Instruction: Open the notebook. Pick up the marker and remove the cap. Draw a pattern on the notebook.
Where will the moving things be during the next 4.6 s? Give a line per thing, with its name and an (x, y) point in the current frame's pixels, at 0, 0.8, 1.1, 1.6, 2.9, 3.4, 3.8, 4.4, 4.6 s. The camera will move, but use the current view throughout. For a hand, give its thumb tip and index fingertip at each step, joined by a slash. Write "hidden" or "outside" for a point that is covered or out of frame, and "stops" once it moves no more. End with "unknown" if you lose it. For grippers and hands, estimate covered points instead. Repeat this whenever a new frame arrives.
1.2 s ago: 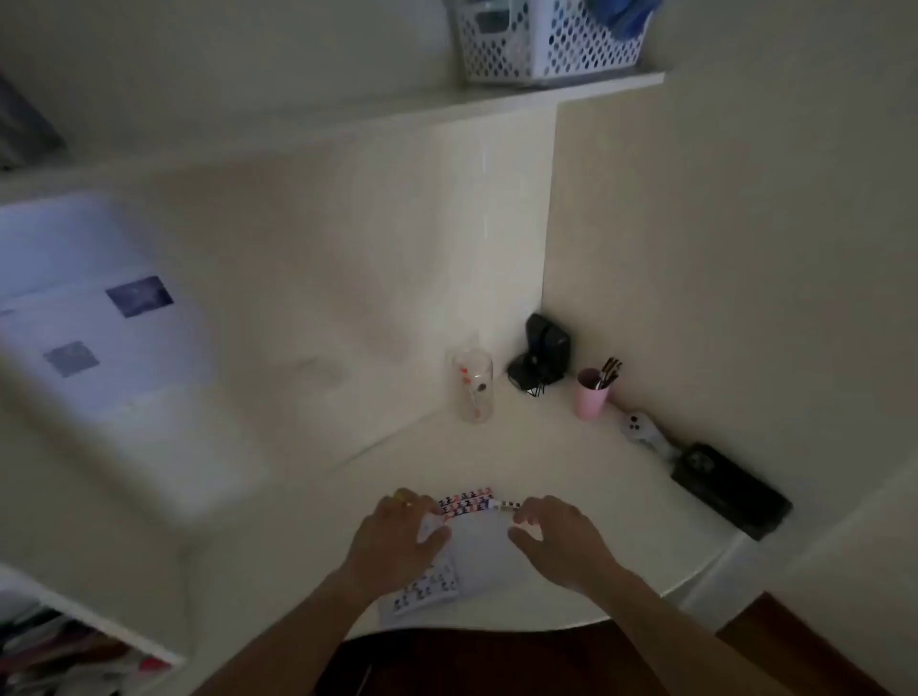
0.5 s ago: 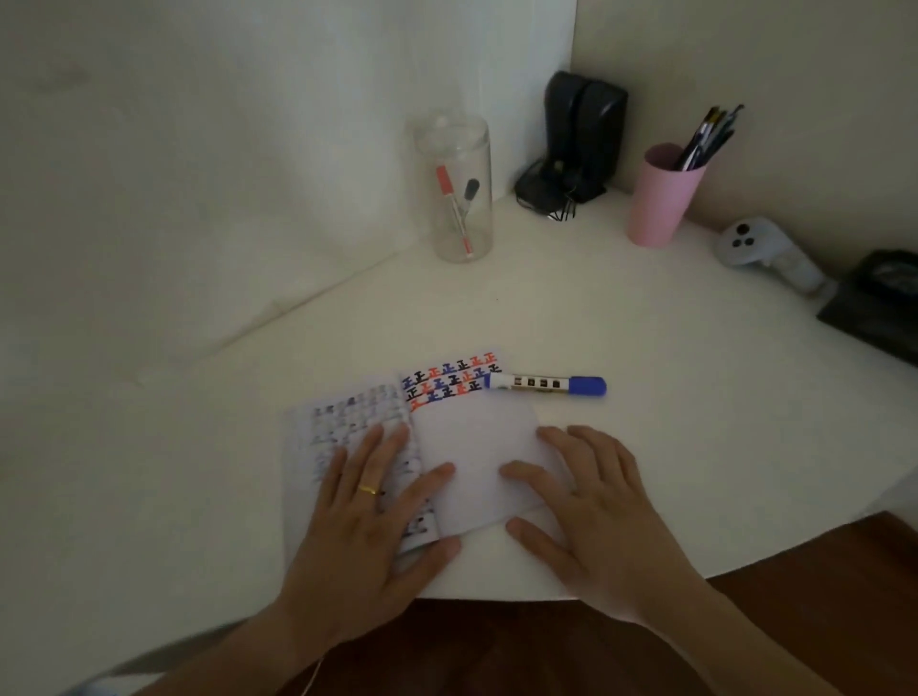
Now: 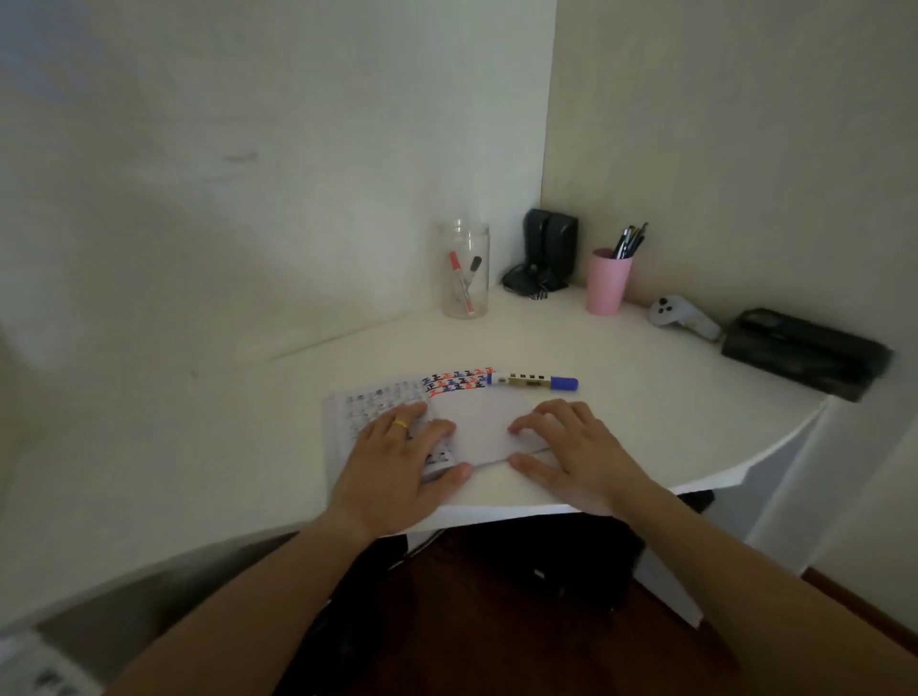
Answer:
blue whiteboard marker: (528, 380) (515, 378) (490, 338) (497, 341) (519, 325) (525, 349) stops
blue marker cap: (564, 383) hidden hidden (498, 378) (422, 352) (435, 380) stops
left hand: (466, 470)/(447, 436) (455, 374)/(442, 383) (454, 375)/(445, 376) (450, 368)/(447, 372) (426, 348)/(425, 352) (438, 373)/(440, 375) stops
right hand: (517, 455)/(514, 433) (530, 382)/(516, 361) (491, 335)/(484, 340) (489, 337)/(479, 341) (494, 330)/(494, 329) (499, 363)/(499, 368) stops

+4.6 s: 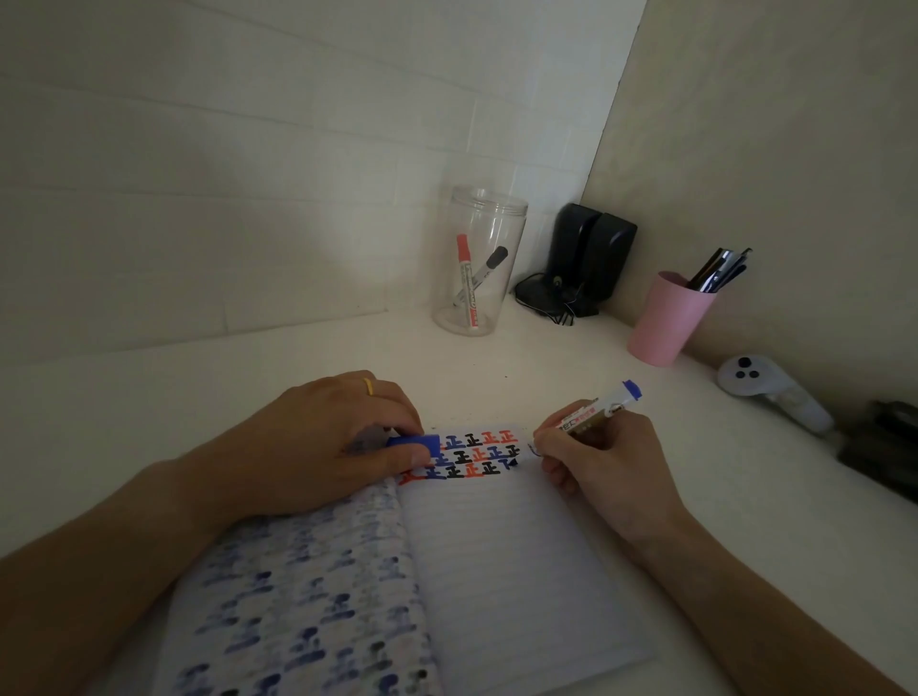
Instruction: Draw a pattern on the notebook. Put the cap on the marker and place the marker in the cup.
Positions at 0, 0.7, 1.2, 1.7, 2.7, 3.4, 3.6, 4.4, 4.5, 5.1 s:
blue whiteboard marker: (582, 419) (575, 423) (593, 389) (550, 371) (493, 397) (490, 428) (502, 431) (510, 177) (504, 211) (480, 286)
blue marker cap: (416, 446) (416, 447) (416, 447) (412, 434) (413, 399) (499, 366) (495, 365) (531, 146) (521, 175) (501, 259)
left hand: (430, 444)/(429, 441) (428, 445)/(428, 440) (432, 447)/(427, 439) (437, 444)/(434, 422) (431, 397)/(433, 388) (371, 346)/(365, 323) (375, 348)/(369, 336) (368, 348)/(353, 344) (367, 348)/(352, 344) (384, 363)/(369, 349)
right hand: (537, 437)/(537, 445) (530, 444)/(531, 451) (556, 392)/(555, 395) (546, 354)/(532, 342) (494, 394)/(477, 388) (499, 414)/(500, 346) (500, 411)/(495, 345) (524, 160)/(542, 127) (517, 175)/(525, 155) (508, 217)/(512, 220)

